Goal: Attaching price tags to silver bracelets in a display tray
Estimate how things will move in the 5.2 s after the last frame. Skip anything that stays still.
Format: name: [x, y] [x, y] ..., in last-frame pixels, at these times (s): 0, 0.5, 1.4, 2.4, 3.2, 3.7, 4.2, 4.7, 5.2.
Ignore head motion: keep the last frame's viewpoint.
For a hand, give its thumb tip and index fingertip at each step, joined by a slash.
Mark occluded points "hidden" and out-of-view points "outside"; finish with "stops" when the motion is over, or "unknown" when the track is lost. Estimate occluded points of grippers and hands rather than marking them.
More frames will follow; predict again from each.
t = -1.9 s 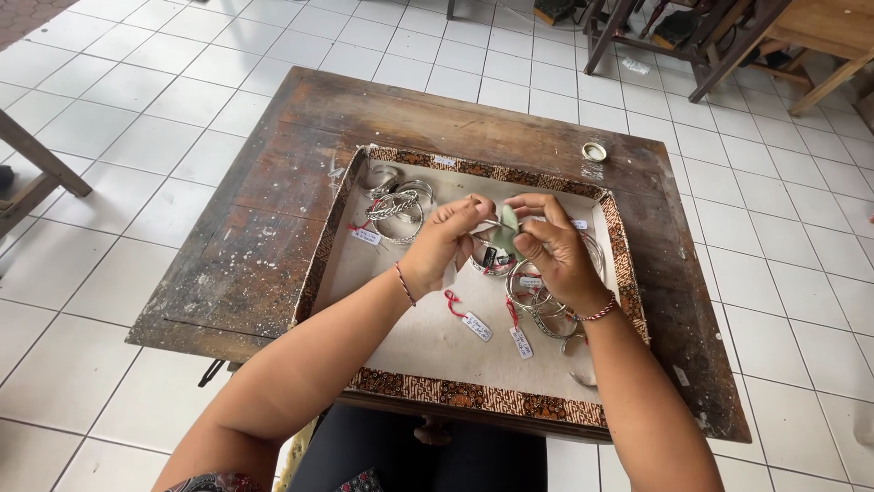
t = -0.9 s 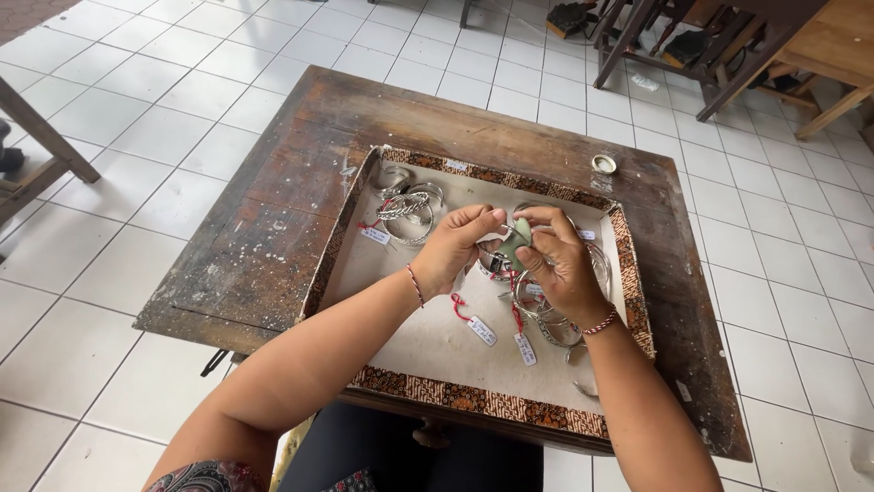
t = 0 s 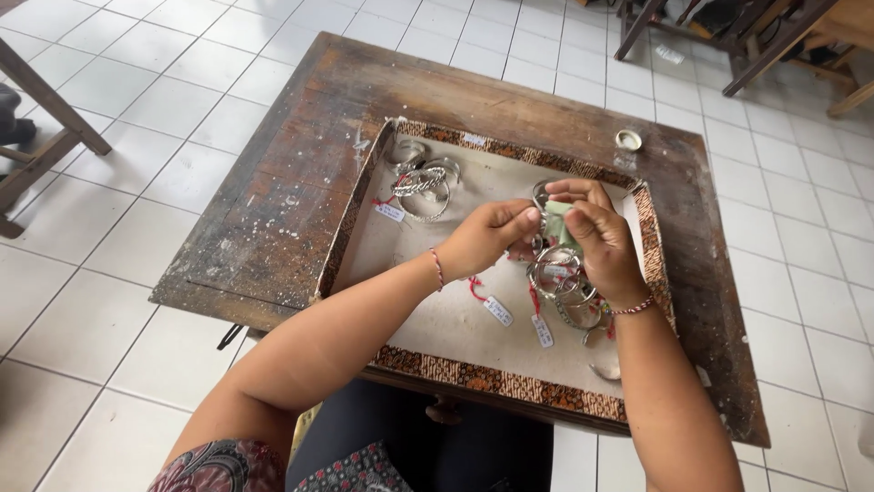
thin silver bangle with tag: [549, 221] [560, 225] [557, 228] [547, 249] [556, 229] [550, 231] [546, 228] [564, 212] [568, 198]
green polishing cloth: [557, 223] [568, 230] [562, 236] [550, 266] [572, 233] [562, 245] [549, 246] [581, 223] [575, 225]
left hand: [541, 212]/[535, 239] [539, 214]/[531, 244] [536, 218]/[531, 244] [541, 252]/[537, 258] [536, 224]/[527, 238] [533, 235]/[527, 243] [533, 228]/[537, 230] [545, 241]/[553, 193] [511, 192]/[532, 173]
right hand: [571, 211]/[564, 242] [582, 213]/[566, 238] [574, 222]/[571, 253] [544, 242]/[547, 264] [595, 207]/[568, 242] [562, 221]/[552, 252] [547, 226]/[551, 258] [594, 194]/[579, 227] [564, 205]/[573, 228]

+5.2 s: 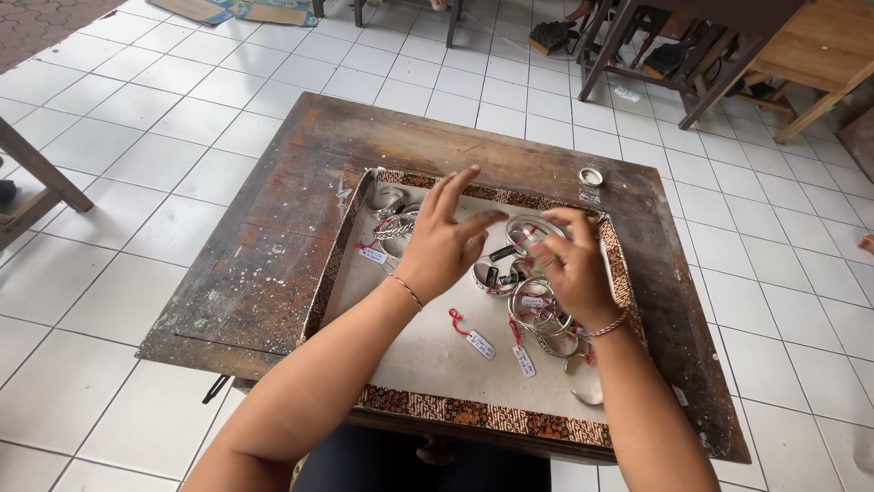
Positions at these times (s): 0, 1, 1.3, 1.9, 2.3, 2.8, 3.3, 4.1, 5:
thin silver bangle with tag: [537, 235] [524, 252] [517, 258] [514, 252] [515, 304] [503, 252] [492, 249] stops
green polishing cloth: [544, 260] [534, 264] [528, 278] [525, 262] [525, 285] [525, 260] [500, 273] [487, 264] [489, 275]
left hand: [485, 232]/[502, 215] [502, 245]/[513, 256] [499, 266]/[513, 258] [497, 244]/[503, 253] [497, 283]/[516, 272] [481, 231]/[492, 243] [508, 248]/[501, 220] [484, 226]/[504, 238] [500, 238]/[495, 240]
right hand: [534, 241]/[545, 262] [548, 243]/[537, 274] [533, 258]/[536, 287] [538, 245]/[535, 276] [516, 249]/[516, 281] [526, 253]/[529, 271] [489, 277]/[491, 271] [482, 278]/[495, 276] [487, 281]/[501, 281]

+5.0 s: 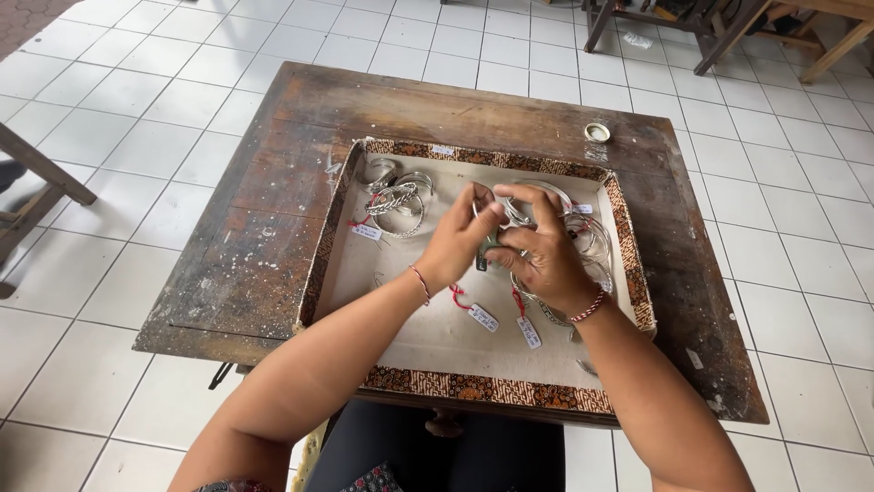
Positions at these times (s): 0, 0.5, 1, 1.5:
thin silver bangle with tag: [486, 221] [485, 224] [481, 219] [505, 225]
green polishing cloth: [488, 245] [489, 232] [487, 234] [523, 217]
left hand: [498, 204]/[494, 207] [482, 201]/[492, 209] [495, 199]/[487, 204] [492, 204]/[487, 227]
right hand: [485, 252]/[501, 250] [484, 251]/[504, 249] [479, 250]/[491, 246] [523, 232]/[516, 220]

